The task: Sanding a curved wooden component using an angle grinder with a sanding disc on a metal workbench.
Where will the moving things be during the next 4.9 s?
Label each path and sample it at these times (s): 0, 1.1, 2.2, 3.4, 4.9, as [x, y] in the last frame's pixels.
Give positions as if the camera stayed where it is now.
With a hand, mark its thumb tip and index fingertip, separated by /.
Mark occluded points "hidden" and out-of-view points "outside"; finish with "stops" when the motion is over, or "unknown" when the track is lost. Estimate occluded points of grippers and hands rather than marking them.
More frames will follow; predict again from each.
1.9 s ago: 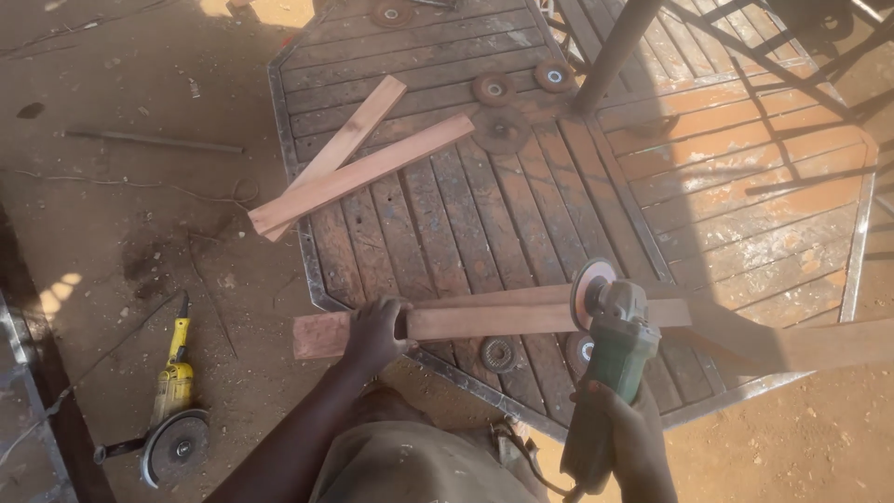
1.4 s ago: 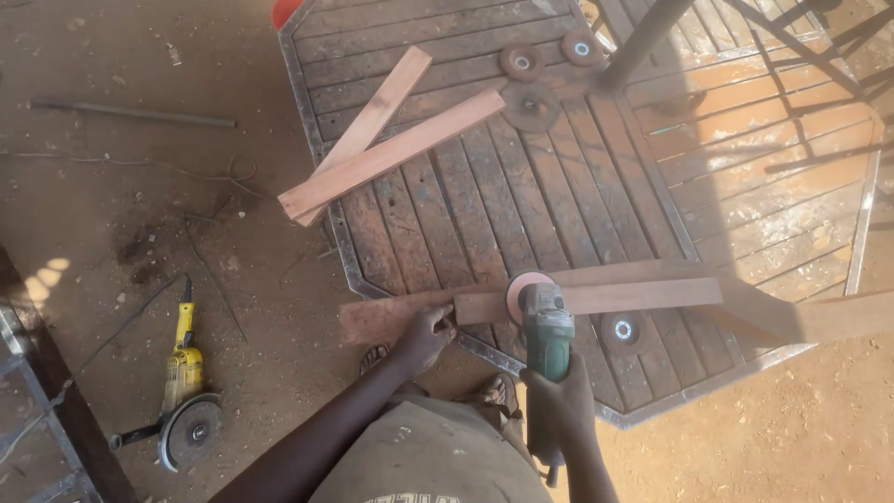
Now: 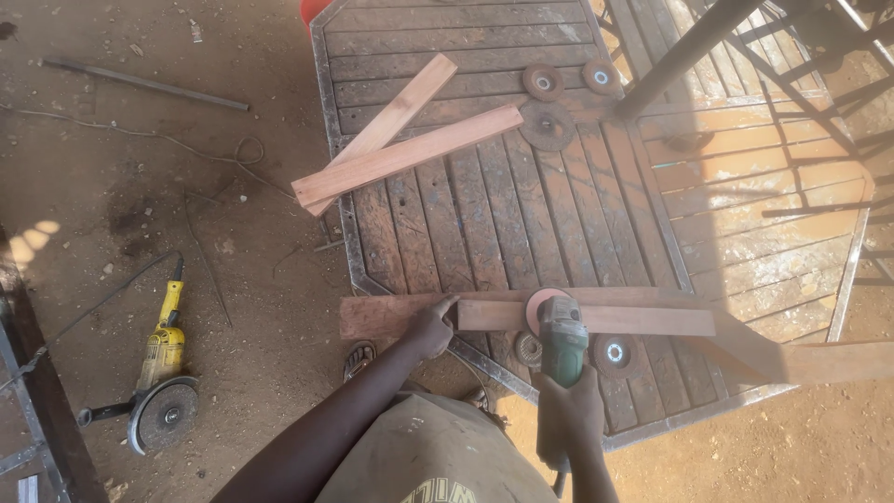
green angle grinder: [562, 361] [510, 347] [508, 344] [514, 358] [556, 370]
left hand: [442, 329]/[456, 295] [430, 339]/[452, 304] [438, 328]/[459, 315] stops
right hand: [539, 380]/[556, 379] [492, 374]/[518, 367] [492, 370]/[519, 366] [500, 391]/[521, 384] [537, 395]/[557, 392]

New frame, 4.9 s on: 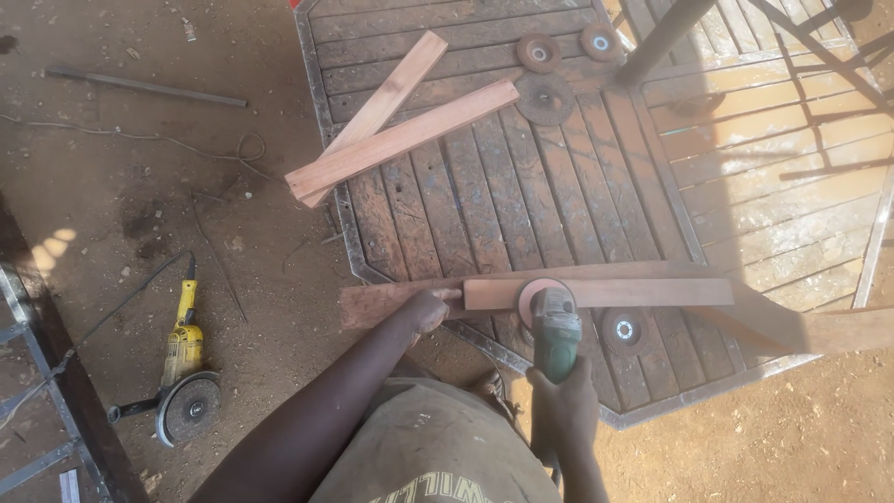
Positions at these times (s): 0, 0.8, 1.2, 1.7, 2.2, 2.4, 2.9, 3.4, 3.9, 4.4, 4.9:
green angle grinder: [555, 349] [547, 347] [621, 349] [582, 337] [663, 334] [591, 326] [720, 325] [594, 327] [695, 330] [644, 333] [745, 349]
short straight wooden plank: [598, 293] [603, 291] [597, 288] [605, 284] [605, 280] [614, 283] [609, 280] [613, 278] [610, 278] stops
left hand: [441, 314]/[461, 292] [468, 296]/[458, 303] [467, 289]/[444, 291] [483, 298]/[437, 272] [482, 298]/[481, 267] [480, 301]/[488, 267] [479, 299]/[488, 265] [475, 300]/[491, 263] [484, 299]/[488, 264] [481, 299]/[491, 264] [510, 275]/[487, 260]
right hand: [535, 376]/[557, 372] [530, 376]/[556, 365] [601, 373]/[618, 372] [572, 367]/[591, 359] [641, 356]/[663, 348] [583, 357]/[605, 341] [702, 341]/[724, 340] [589, 357]/[607, 341] [671, 346]/[695, 347] [631, 359]/[653, 355] [726, 369]/[743, 358]

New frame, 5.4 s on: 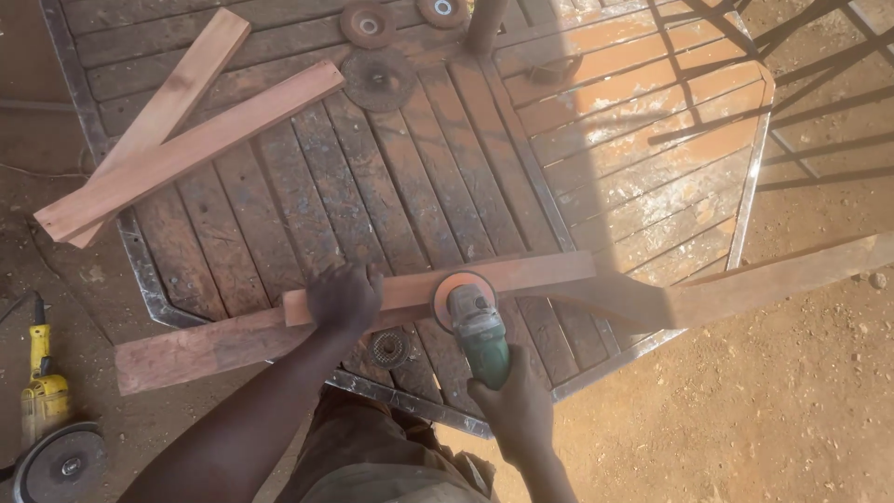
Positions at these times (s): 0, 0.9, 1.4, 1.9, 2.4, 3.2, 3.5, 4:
green angle grinder: [485, 348] [558, 333] [567, 329] [557, 334] [592, 334] [546, 314] [632, 314] [498, 327]
short straight wooden plank: [439, 286] [421, 294] stops
left hand: [371, 267]/[362, 278] [354, 274]/[344, 274] [380, 273]/[367, 263] [382, 274]/[369, 271] stops
right hand: [476, 385]/[500, 362] [540, 362]/[569, 338] [551, 351]/[576, 347] [535, 357]/[562, 348] [575, 357]/[596, 344] [531, 340]/[555, 335] [613, 325]/[630, 335] [492, 363]/[518, 341]

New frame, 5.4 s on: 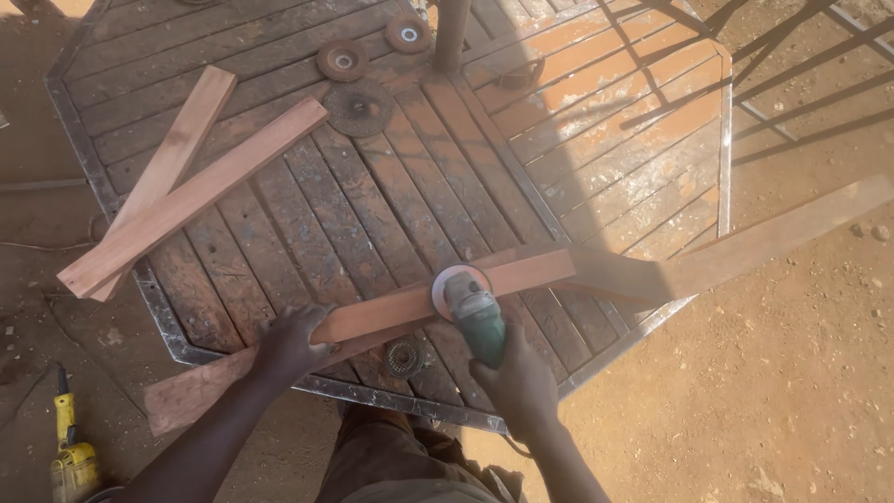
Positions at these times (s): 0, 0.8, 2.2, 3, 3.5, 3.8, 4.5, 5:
green angle grinder: [482, 333] [457, 348] [625, 410] [624, 410] [571, 385] [548, 375] [462, 326] [611, 289]
short straight wooden plank: [443, 296] [442, 300] [416, 241] [425, 313] [428, 311] stops
left hand: [332, 344]/[333, 305] [332, 346]/[337, 308] [439, 242]/[400, 232] [419, 316]/[439, 323] [382, 344]/[377, 305] [389, 336]/[381, 303] [338, 313]/[332, 327] [347, 318]/[335, 318]
right hand: [474, 365]/[502, 346] [458, 387]/[481, 353] [602, 431]/[601, 438] [604, 426]/[604, 435] [554, 401]/[563, 404] [530, 399]/[542, 393] [460, 362]/[484, 336] [591, 296]/[618, 294]

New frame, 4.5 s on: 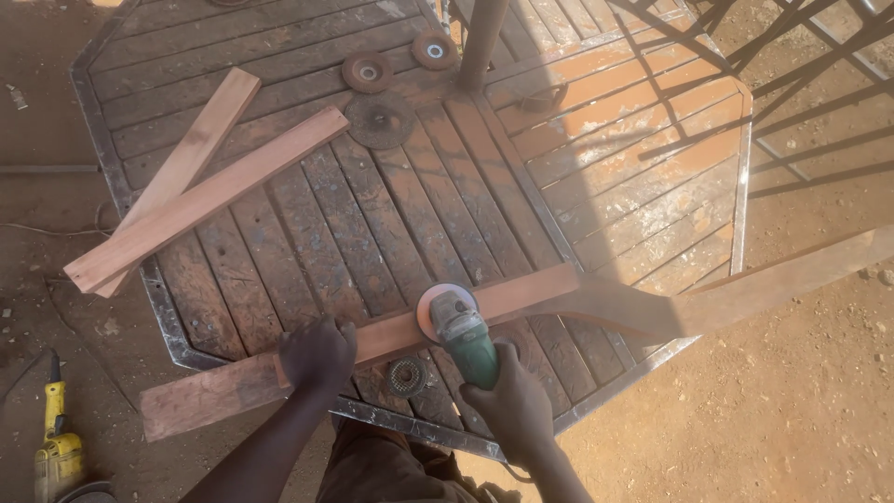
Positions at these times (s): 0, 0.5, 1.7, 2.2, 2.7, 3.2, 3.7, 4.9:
green angle grinder: [469, 352] [624, 325] [470, 362] [607, 351] [456, 352] [627, 323] [605, 387] [436, 390]
short straight wooden plank: [430, 323] [431, 323] [428, 321] [427, 324] [429, 324] [431, 322] [434, 321] [456, 315]
left hand: [342, 325]/[334, 338] [350, 331]/[337, 330] [346, 328]/[335, 341] [350, 331]/[340, 327] [350, 334]/[339, 325] [347, 333]/[340, 330] [327, 310]/[328, 308] [320, 387]/[309, 347]
right hand: [465, 389]/[491, 363] [603, 331]/[630, 330] [470, 405]/[494, 377] [589, 374]/[615, 351] [464, 390]/[482, 363] [611, 337]/[631, 338] [584, 409]/[588, 410] [436, 434]/[461, 396]

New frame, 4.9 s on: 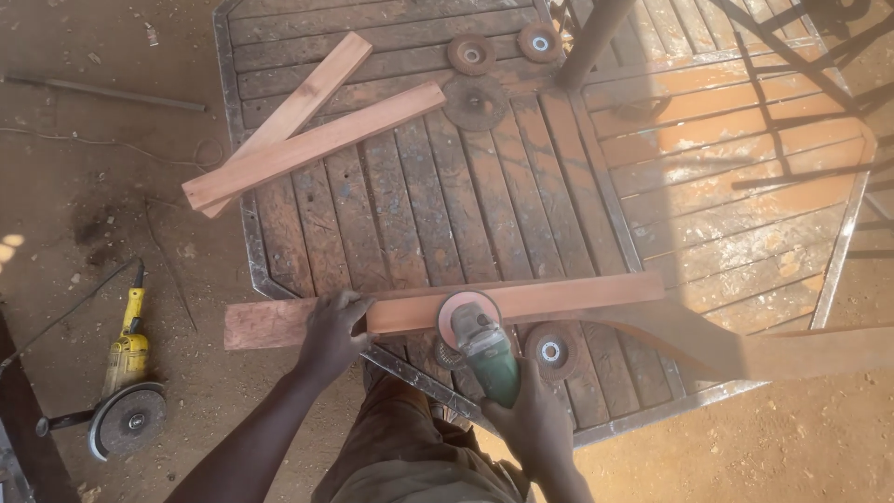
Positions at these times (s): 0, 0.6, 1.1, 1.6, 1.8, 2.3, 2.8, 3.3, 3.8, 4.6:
green angle grinder: [490, 363] [741, 367] [669, 459] [683, 459] [676, 454] [674, 441] [589, 390] [576, 361] [619, 375] [677, 387]
short straight wooden plank: [515, 300] [515, 304] [507, 300] [455, 248] [436, 275] [431, 316] [437, 325] [433, 323] stops
left hand: [376, 338]/[373, 299] [374, 337]/[373, 294] [517, 319]/[511, 278] [483, 239]/[455, 232] [438, 271]/[432, 261] [445, 325]/[450, 326] [421, 343]/[415, 297] [420, 339]/[419, 299] [417, 333]/[418, 296] [418, 335]/[417, 304]
right hand: [485, 403]/[513, 375] [714, 384]/[711, 391] [639, 475]/[639, 475] [631, 478]/[626, 456] [650, 480]/[638, 450] [645, 463]/[638, 466] [570, 424]/[589, 408] [563, 395]/[587, 378] [598, 404]/[625, 379] [654, 402]/[678, 386]

